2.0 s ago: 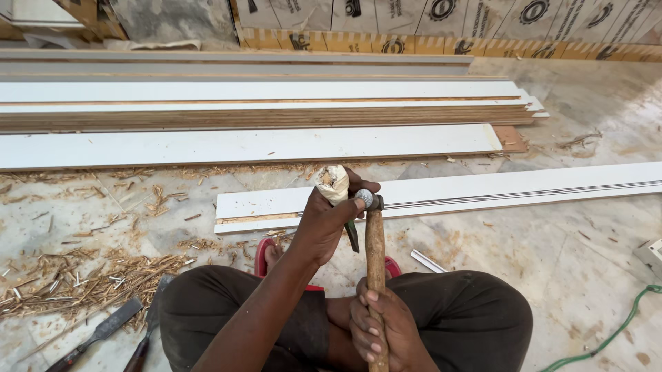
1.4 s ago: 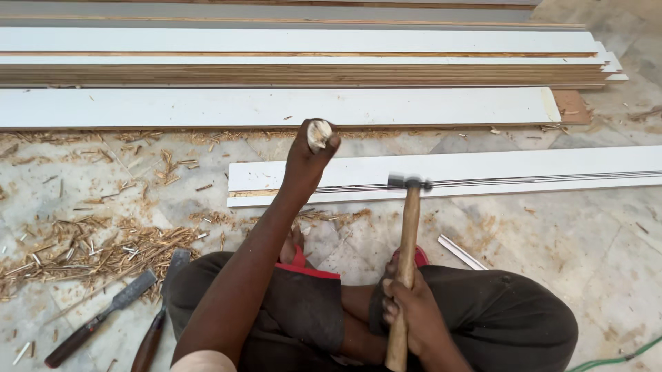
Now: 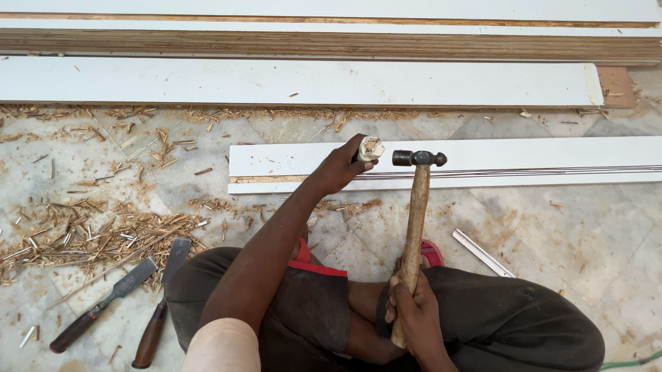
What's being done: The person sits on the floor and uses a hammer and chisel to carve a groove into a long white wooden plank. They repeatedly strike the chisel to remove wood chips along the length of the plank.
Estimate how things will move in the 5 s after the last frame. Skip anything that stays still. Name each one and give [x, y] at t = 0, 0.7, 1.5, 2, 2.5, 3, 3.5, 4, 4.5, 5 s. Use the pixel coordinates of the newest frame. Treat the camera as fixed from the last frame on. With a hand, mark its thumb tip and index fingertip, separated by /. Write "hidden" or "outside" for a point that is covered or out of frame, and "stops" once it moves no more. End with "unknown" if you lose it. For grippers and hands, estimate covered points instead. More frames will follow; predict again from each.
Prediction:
ball-peen hammer with wooden handle: [416, 227] [409, 228] [409, 219] [557, 165] [527, 177] [537, 186] [489, 214] [411, 229] [404, 228] [395, 241]
chisel with white-taped handle: [356, 157] [355, 160] [355, 161] [353, 160] [354, 160] [362, 161] [364, 164] [358, 166] [351, 166] [332, 172]
left hand: [371, 164]/[369, 139] [371, 168]/[369, 143] [371, 165]/[369, 147] [369, 165]/[364, 153] [370, 165]/[366, 153] [373, 168]/[370, 157] [371, 172]/[370, 163] [363, 173]/[365, 164] [357, 173]/[358, 163] [335, 178]/[336, 169]
right hand: [394, 279]/[391, 276] [391, 284]/[393, 286] [402, 273]/[402, 268] [480, 270]/[489, 260] [467, 261]/[472, 260] [460, 260]/[461, 260] [437, 258]/[433, 260] [398, 266]/[396, 270] [387, 266]/[389, 268] [384, 267]/[387, 272]

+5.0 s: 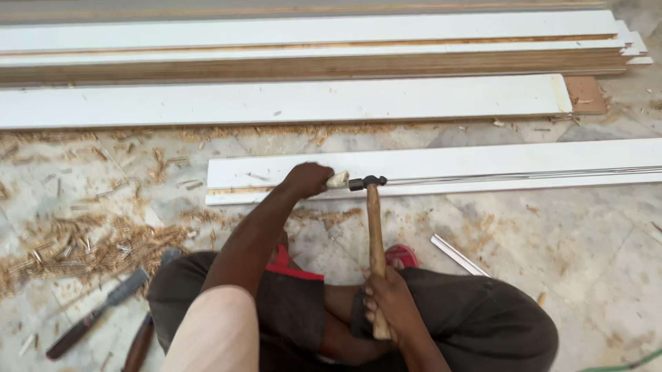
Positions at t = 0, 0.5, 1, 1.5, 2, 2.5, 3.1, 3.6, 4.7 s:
ball-peen hammer with wooden handle: [375, 243] [419, 216] [444, 199] [429, 205] [410, 209] [395, 219] [389, 220] [410, 207] [400, 218]
chisel with white-taped handle: [322, 183] [324, 164] [322, 168] [322, 172] [320, 171] [322, 174] [322, 164] [325, 169] [328, 175]
left hand: [325, 188]/[326, 180] [337, 170]/[330, 161] [334, 174]/[330, 163] [332, 179]/[332, 167] [330, 180]/[328, 169] [328, 182]/[329, 172] [335, 171]/[330, 160] [334, 176]/[333, 162] [334, 182]/[334, 172]
right hand: [366, 268]/[369, 273] [397, 252]/[398, 254] [405, 248]/[407, 250] [392, 251]/[393, 251] [378, 253]/[380, 254] [370, 256]/[371, 257] [372, 254]/[373, 257] [387, 250]/[387, 248] [375, 254]/[377, 257]

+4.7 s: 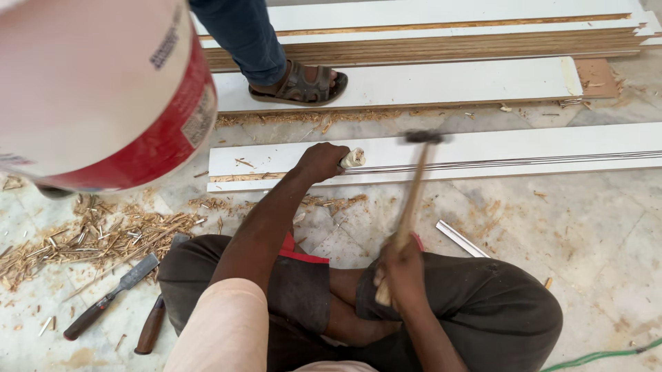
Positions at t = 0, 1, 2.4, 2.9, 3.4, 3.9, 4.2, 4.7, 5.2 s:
ball-peen hammer with wooden handle: [409, 207] [388, 213] [413, 199] [376, 210] [378, 212] [391, 211] [387, 211] [384, 215] [388, 218]
chisel with white-taped handle: [336, 164] [294, 153] [328, 159] [331, 160] [331, 164] [338, 149] stops
left hand: [341, 171]/[342, 161] [311, 156]/[304, 141] [338, 166]/[338, 149] [339, 167]/[339, 153] [337, 171]/[337, 159] [352, 154]/[348, 142] [354, 155]/[349, 145] [352, 159]/[347, 145] [353, 158]/[353, 149]
right hand: [382, 243]/[384, 246] [372, 248]/[373, 251] [390, 240]/[391, 240] [369, 249]/[371, 250] [370, 249]/[371, 249] [376, 245]/[376, 245] [374, 247]/[374, 248] [373, 251]/[374, 250] [376, 249]/[378, 256]

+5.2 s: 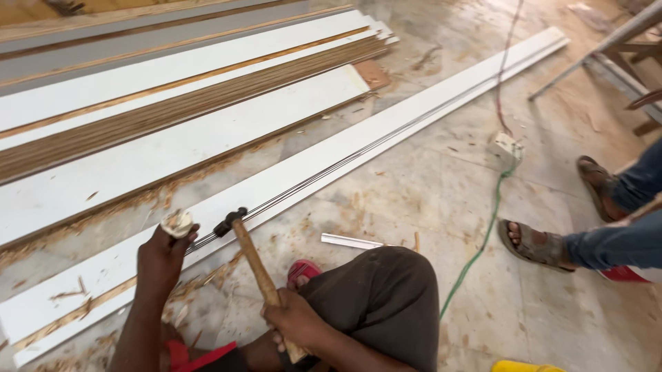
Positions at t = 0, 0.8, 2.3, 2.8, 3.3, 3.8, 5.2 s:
ball-peen hammer with wooden handle: [259, 272] [265, 272] [268, 262] [264, 267] [262, 269] [258, 268] [258, 249]
chisel with white-taped handle: [172, 237] [181, 235] [186, 231] [175, 235] [182, 235] [184, 232] [191, 229]
left hand: [194, 234]/[190, 225] [201, 234]/[200, 223] [207, 230]/[204, 222] [195, 231]/[187, 220] [198, 230]/[190, 226] [202, 228]/[193, 224] [209, 230]/[200, 225]
right hand: [261, 308]/[268, 312] [267, 304]/[274, 308] [271, 297]/[279, 302] [264, 299]/[271, 304] [266, 303]/[267, 303] [259, 302]/[269, 305] [270, 296]/[279, 291]

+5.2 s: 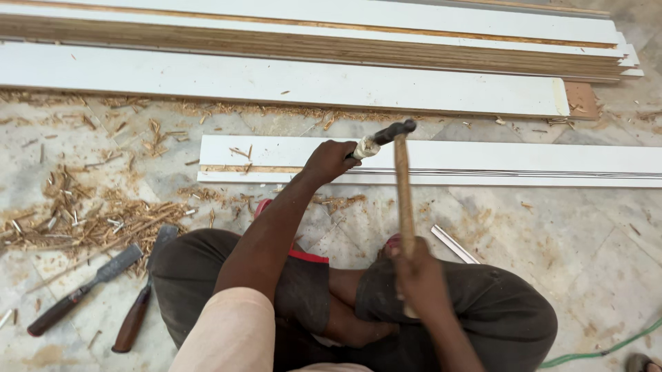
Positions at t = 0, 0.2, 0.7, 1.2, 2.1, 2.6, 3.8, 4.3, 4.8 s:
ball-peen hammer with wooden handle: [404, 205] [521, 156] [523, 180] [500, 193] [441, 197] [432, 201] [417, 200] [436, 202] [441, 201]
chisel with white-taped handle: [349, 156] [348, 157] [355, 159] [356, 163] [327, 153] [343, 152] [340, 155] [347, 157] [354, 160]
left hand: [361, 165]/[356, 156] [360, 165]/[357, 156] [360, 169]/[358, 161] [356, 172]/[354, 165] [335, 159]/[331, 150] [353, 159]/[351, 149] [350, 163]/[347, 153] [354, 164]/[352, 155] [356, 168]/[355, 161]
right hand: [392, 250]/[400, 251] [468, 240]/[471, 238] [464, 246]/[465, 244] [442, 237]/[440, 240] [414, 241]/[413, 236] [409, 241]/[409, 242] [404, 246]/[403, 246] [408, 243]/[408, 243] [402, 242]/[404, 241]

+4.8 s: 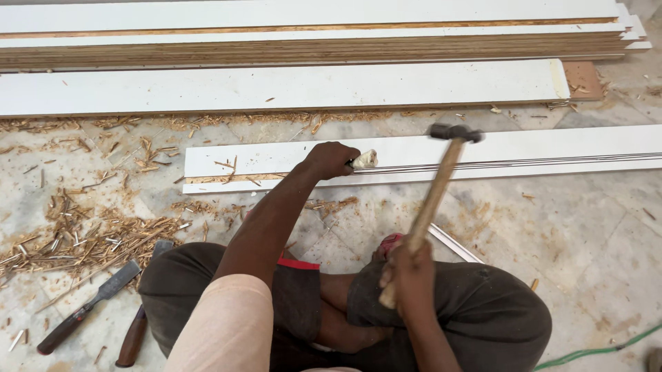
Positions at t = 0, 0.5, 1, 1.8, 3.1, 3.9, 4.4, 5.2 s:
ball-peen hammer with wooden handle: [431, 202] [427, 201] [430, 198] [396, 209] [420, 204] [394, 216] [416, 200] [381, 217]
chisel with white-taped handle: [348, 163] [332, 161] [334, 164] [332, 164] [324, 165] [323, 159] [327, 159] [309, 168]
left hand: [350, 171]/[349, 164] [338, 170]/[337, 161] [340, 172]/[339, 161] [338, 171]/[337, 161] [330, 174]/[329, 165] [331, 167]/[329, 156] [334, 167]/[332, 157] [314, 175]/[312, 167]
right hand: [392, 247]/[395, 246] [400, 244]/[400, 244] [403, 242]/[404, 245] [381, 250]/[384, 251] [382, 249]/[384, 248] [376, 250]/[377, 252] [380, 248]/[383, 245] [369, 256]/[368, 253]

